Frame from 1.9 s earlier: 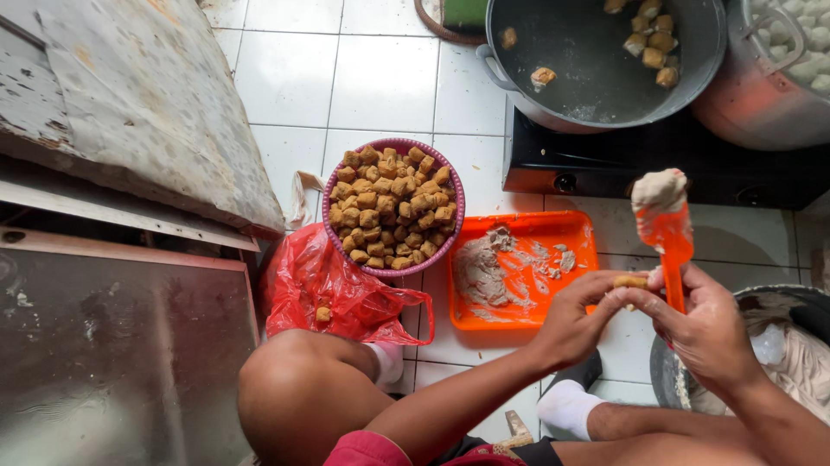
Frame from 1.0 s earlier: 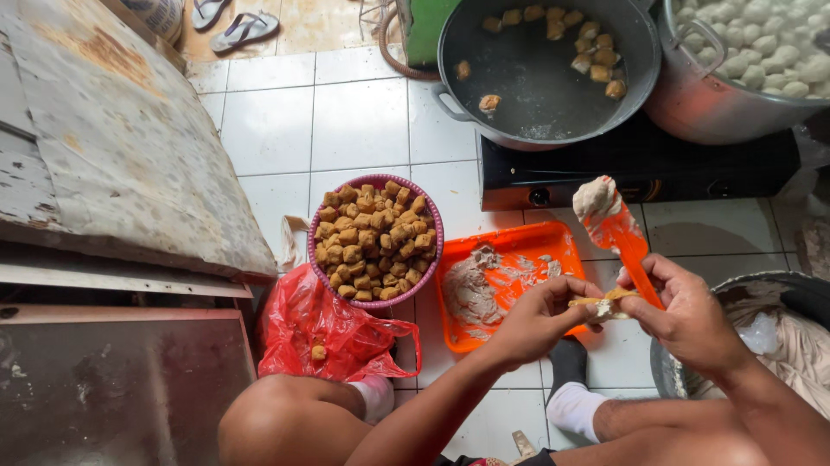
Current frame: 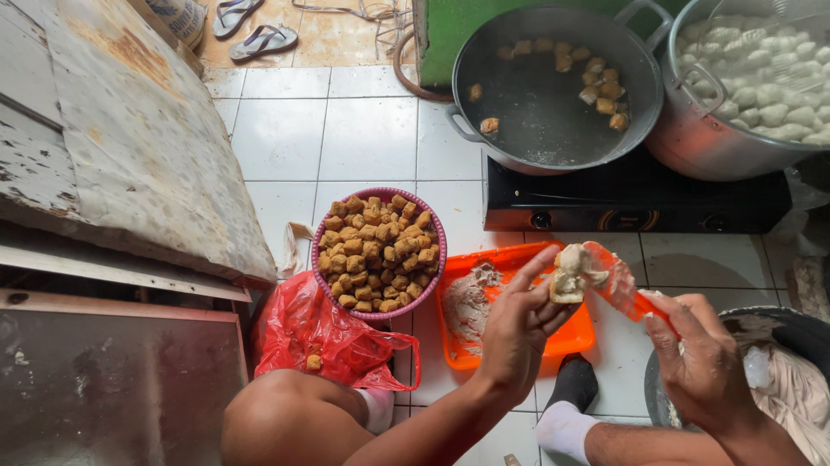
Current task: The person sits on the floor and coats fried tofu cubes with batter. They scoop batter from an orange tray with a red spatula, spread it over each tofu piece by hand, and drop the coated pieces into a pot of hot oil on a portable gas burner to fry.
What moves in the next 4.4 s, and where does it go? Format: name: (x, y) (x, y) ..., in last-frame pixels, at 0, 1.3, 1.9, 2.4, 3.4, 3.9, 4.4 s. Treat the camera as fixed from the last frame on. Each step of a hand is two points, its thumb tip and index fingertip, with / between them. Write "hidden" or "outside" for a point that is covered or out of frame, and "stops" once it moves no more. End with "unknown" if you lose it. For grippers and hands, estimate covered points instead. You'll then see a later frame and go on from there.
red-orange plastic spatula: (625, 293) (615, 289) (620, 275) (598, 253) (580, 321) (542, 290) (496, 284)
fried tofu cube: (568, 278) (500, 228) (496, 178) (492, 130) stops
left hand: (545, 289)/(552, 250) (504, 233)/(493, 232) (528, 158)/(533, 121) (390, 245)/(388, 219) (368, 270)/(356, 268) (370, 276)/(360, 266) (364, 268)/(359, 259)
right hand: (649, 319)/(646, 294) (644, 324)/(635, 315) (645, 312)/(630, 306) (613, 298)/(584, 294) (579, 335)/(577, 328) (543, 300)/(545, 300) (503, 293)/(496, 300)

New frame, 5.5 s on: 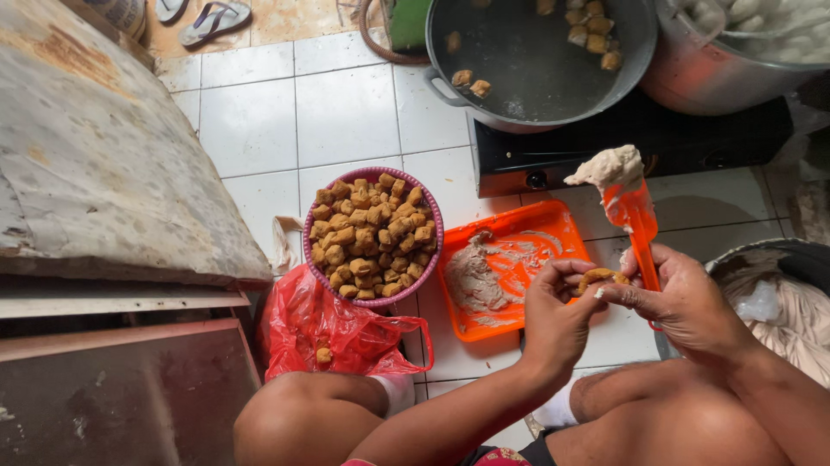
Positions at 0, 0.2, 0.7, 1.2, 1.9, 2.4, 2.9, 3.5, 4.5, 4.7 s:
red-orange plastic spatula: (634, 217) (640, 214) (632, 217) (600, 233) (611, 247) (567, 260) (579, 254) (632, 211) (610, 222) (590, 223)
fried tofu cube: (599, 278) (618, 285) (607, 285) (521, 274) (516, 302) (542, 281) (510, 211) (466, 47) (456, 44) (456, 44)
left hand: (602, 282)/(589, 269) (592, 277)/(586, 263) (570, 264)/(561, 257) (549, 250)/(542, 230) (552, 257)/(539, 220) (512, 236)/(509, 213) (501, 225)/(493, 208) (464, 104)/(457, 104) (412, 224)/(406, 214) (499, 228)/(497, 215)
right hand: (607, 288)/(619, 278) (619, 284)/(625, 279) (622, 271)/(621, 280) (628, 267)/(609, 248) (651, 266)/(647, 239) (611, 283)/(608, 255) (611, 269)/(597, 297) (659, 242)/(633, 266) (632, 249)/(610, 277) (596, 271)/(590, 279)

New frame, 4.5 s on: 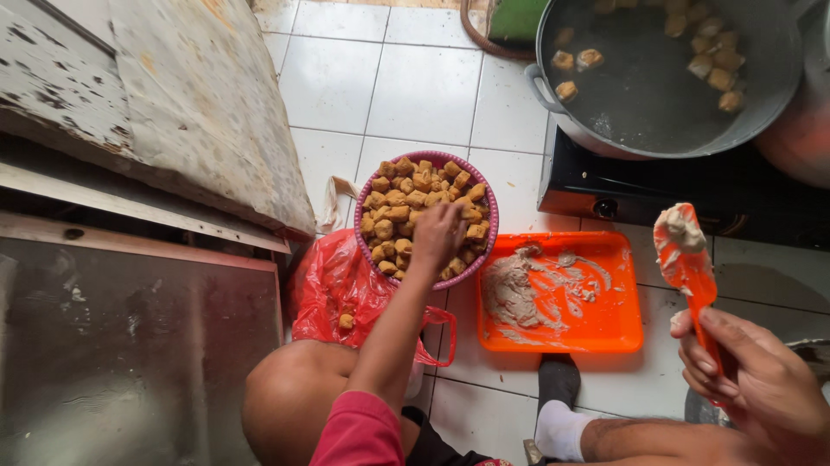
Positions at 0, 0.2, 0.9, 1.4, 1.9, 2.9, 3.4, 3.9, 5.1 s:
red-orange plastic spatula: (694, 277) (673, 272) (681, 262) (694, 259) (691, 258) (637, 276) (681, 281) (651, 284) (714, 270)
fried tofu cube: hidden (568, 246) (649, 335) (649, 323) (653, 327) (609, 290) (567, 243) (587, 260) (547, 270)
left hand: (468, 221)/(465, 209) (564, 250)/(564, 235) (649, 354)/(640, 324) (637, 337)/(639, 320) (630, 316)/(636, 319) (592, 281)/(592, 273) (552, 249)/(563, 224) (567, 265)/(580, 232) (549, 267)/(561, 273)
right hand: (712, 313)/(676, 334) (666, 325)/(654, 331) (653, 338)/(656, 328) (648, 338)/(660, 318) (669, 340)/(662, 324) (663, 320)/(646, 308) (681, 324)/(687, 304) (673, 317)/(662, 289) (731, 311)/(750, 288)

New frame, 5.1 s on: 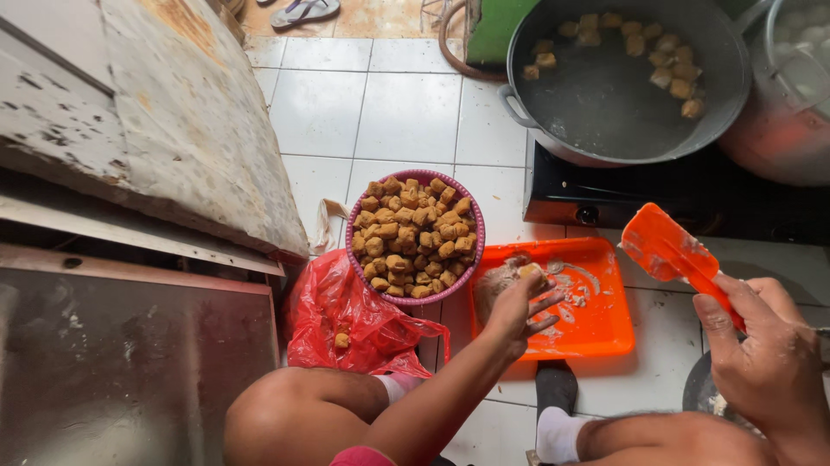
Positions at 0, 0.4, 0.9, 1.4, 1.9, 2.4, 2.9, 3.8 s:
red-orange plastic spatula: (681, 261) (713, 239) (722, 240) (564, 331) (517, 316) (574, 299) (681, 277) (676, 275)
fried tofu cube: (532, 274) (590, 193) (577, 125) stops
left hand: (533, 271)/(545, 277) (601, 191)/(609, 199) (483, 234)/(485, 227) (416, 271)/(409, 254) (424, 283)/(419, 260) (437, 278)/(429, 259) (421, 275)/(414, 261) (617, 348)/(622, 322)
right hand: (699, 298)/(715, 276) (719, 278)/(732, 261) (724, 275)/(691, 275) (576, 337)/(576, 340) (525, 323)/(521, 332) (593, 320)/(585, 324) (695, 306)/(686, 319) (636, 327)/(635, 321)

